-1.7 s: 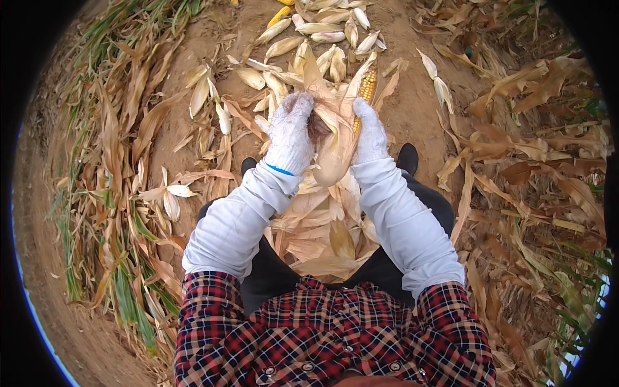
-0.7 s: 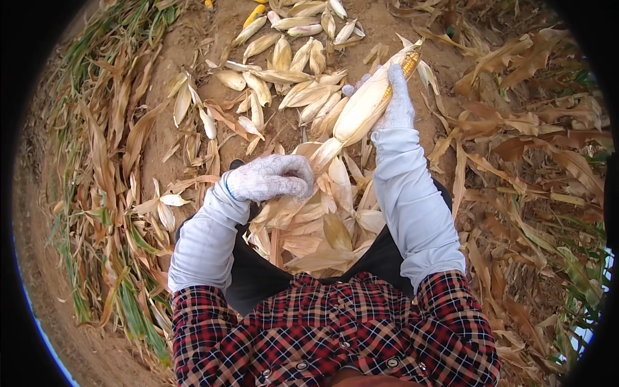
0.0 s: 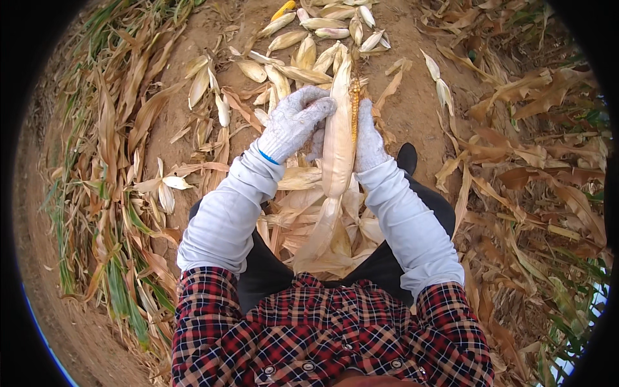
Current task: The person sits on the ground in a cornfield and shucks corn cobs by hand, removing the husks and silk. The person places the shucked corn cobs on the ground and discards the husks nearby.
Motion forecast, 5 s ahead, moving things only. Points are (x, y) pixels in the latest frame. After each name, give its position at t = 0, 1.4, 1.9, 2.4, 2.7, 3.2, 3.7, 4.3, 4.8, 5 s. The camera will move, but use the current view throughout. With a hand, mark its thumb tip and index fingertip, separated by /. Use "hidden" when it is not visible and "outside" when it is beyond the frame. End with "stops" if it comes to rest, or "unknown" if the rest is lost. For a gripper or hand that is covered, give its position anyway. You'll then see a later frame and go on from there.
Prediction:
yellow corn cob: (341, 131) (375, 107) (332, 129) (371, 107) (381, 107) (362, 105) (339, 130) (330, 129) (355, 113) (373, 105)
left hand: (330, 103)/(330, 101) (219, 74)/(213, 72) (334, 104)/(328, 91) (220, 81)/(209, 81) (217, 79)/(203, 71) (334, 151)/(328, 113) (326, 140)/(321, 131) (315, 95)/(312, 101) (290, 88)/(296, 91) (267, 87)/(268, 93)
right hand: (368, 100)/(323, 107) (374, 98)/(377, 89) (324, 134)/(318, 111) (386, 93)/(375, 84) (386, 94)/(390, 87) (355, 100)/(361, 90) (330, 124)/(335, 108) (320, 131)/(332, 111) (354, 105)/(351, 93) (390, 91)/(383, 84)

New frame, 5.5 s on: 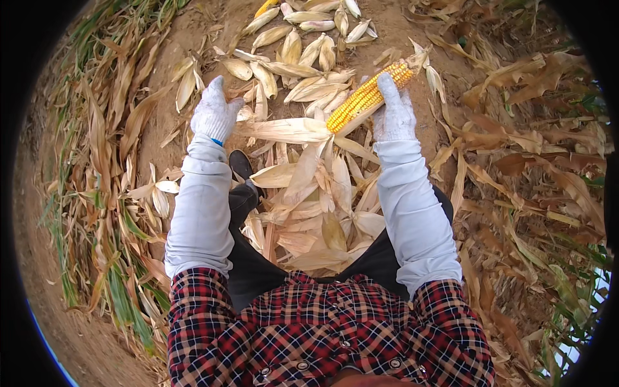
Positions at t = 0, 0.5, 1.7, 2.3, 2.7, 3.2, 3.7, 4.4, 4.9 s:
yellow corn cob: (368, 98) (320, 143) (286, 132) (311, 100) (282, 115) (275, 130) (286, 129) (312, 102) (308, 87)
bunch of pale corn husks: hidden hidden hidden (238, 45) (202, 91) (192, 65) (186, 64) (313, 243) (313, 243)
left hand: (240, 97)/(222, 81) (303, 93)/(308, 94) (225, 59)/(247, 57) (251, 91)/(257, 89) (237, 68)/(253, 65) (218, 65)/(235, 66) (207, 58)/(226, 51) (283, 104)/(276, 67) (293, 129)/(287, 109)
right hand: (384, 77)/(387, 70) (317, 119)/(301, 115) (299, 131)/(290, 141) (311, 111)/(310, 109) (290, 151)/(298, 121) (289, 165)/(288, 143) (291, 138)/(282, 146) (319, 123)/(315, 107) (366, 85)/(351, 88)

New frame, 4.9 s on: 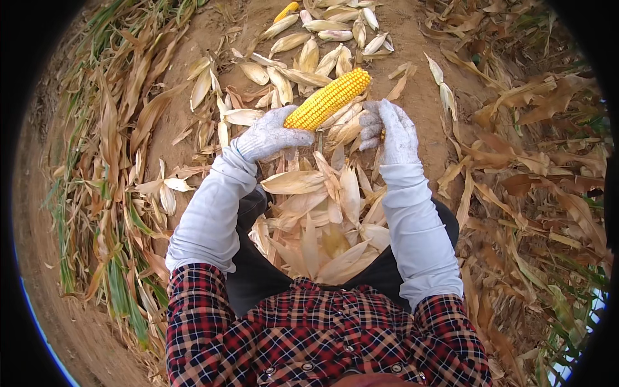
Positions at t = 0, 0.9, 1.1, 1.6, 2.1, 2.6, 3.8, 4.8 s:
yellow corn cob: (327, 100) (347, 146) (345, 150) (302, 144) outside hidden hidden outside
large corn ear in pale husk: (348, 131) (348, 131) (348, 131) (348, 131) (348, 131) (348, 131) (348, 131) (333, 119)
left hand: (310, 140)/(305, 120) (336, 152)/(357, 170) (338, 160)/(350, 173) (300, 156)/(283, 144) (308, 116)/(301, 109) (306, 161)/(298, 156) (332, 152)/(325, 149) (291, 53)/(312, 56)
right hand: (385, 102)/(369, 104) (406, 101)/(381, 95) (398, 104)/(383, 100) (408, 105)/(394, 104) (385, 115)/(371, 117) (332, 213)/(331, 203) (344, 225)/(343, 216) (335, 133)/(328, 111)

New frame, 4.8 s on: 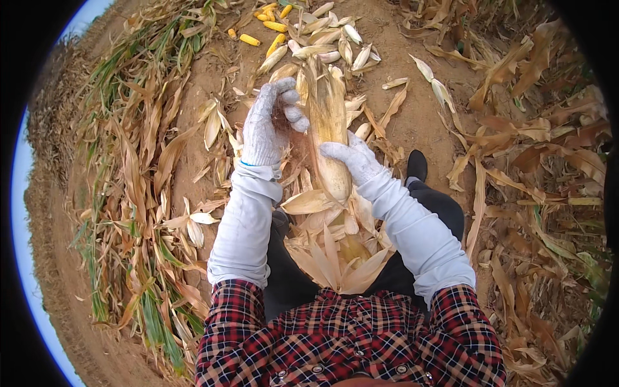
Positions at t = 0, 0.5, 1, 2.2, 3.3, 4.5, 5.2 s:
large corn ear in pale husk: (329, 135) (325, 130) (337, 119) (363, 120) (361, 120) (352, 118) (361, 115)
long dry husk leaf: hidden hidden hidden hidden (313, 84) (242, 78) (261, 69)
left hand: (270, 86)/(290, 84) (315, 116)/(312, 116) (319, 114)/(317, 117) (356, 159)/(337, 123) (295, 114)/(291, 111) (257, 101)/(276, 101) (273, 104)/(293, 106)
right hand: (324, 145)/(318, 128) (338, 118)/(316, 118) (345, 114)/(343, 105) (377, 103)/(363, 104) (371, 104)/(369, 103) (387, 102)/(366, 99) (385, 100)/(367, 97)

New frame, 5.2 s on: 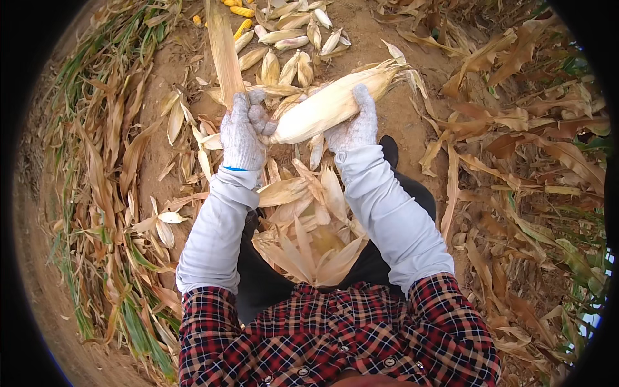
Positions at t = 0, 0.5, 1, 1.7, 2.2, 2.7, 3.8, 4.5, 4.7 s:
large corn ear in pale husk: (334, 104) (342, 99) (338, 107) (339, 102) (341, 106) (337, 107) (324, 98) (358, 95) (359, 97)
long dry husk leaf: (225, 56) (366, 115) (231, 61) (270, 58) (297, 77) hidden hidden hidden hidden
left hand: (238, 93)/(259, 96) (280, 116)/(284, 103) (246, 94)/(268, 107) (271, 102)/(285, 120) (268, 113)/(258, 113) (282, 123)/(283, 113) (299, 113)/(292, 104) (218, 92)/(222, 84) (227, 94)/(232, 83)
right hand: (359, 88)/(339, 83) (352, 91)/(335, 88) (350, 88)/(336, 87) (351, 88)/(333, 75) (356, 85)/(338, 81) (370, 82)/(334, 75) (307, 109)/(313, 97) (370, 82)/(362, 83) (369, 83)/(364, 84)

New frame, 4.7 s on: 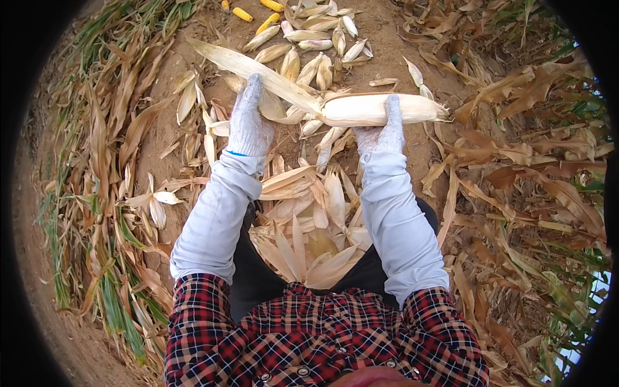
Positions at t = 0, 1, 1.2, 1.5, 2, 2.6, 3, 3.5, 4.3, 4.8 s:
large corn ear in pale husk: (379, 109) (371, 114) (374, 115) (389, 116) (378, 117) (385, 114) (366, 112) (335, 121) (354, 110) (373, 106)
pair of husk leaves: (256, 77) (347, 64) (303, 59) (282, 89) (316, 81) (285, 84) hidden hidden hidden hidden
left hand: (254, 82)/(259, 73) (328, 103)/(339, 123) (312, 97)/(329, 115) (294, 106)/(314, 97) (307, 97)/(327, 114) (285, 105)/(292, 116) (315, 143)/(316, 122) (320, 107)/(312, 96) (295, 86)/(288, 83) (254, 73)/(252, 63)
right hand: (392, 97)/(385, 98) (389, 95)/(364, 95) (397, 95)/(371, 93) (410, 95)/(392, 98) (391, 96)/(381, 98) (423, 96)/(379, 86) (401, 95)/(350, 91) (362, 102)/(326, 97) (341, 107)/(341, 101) (389, 95)/(373, 97)

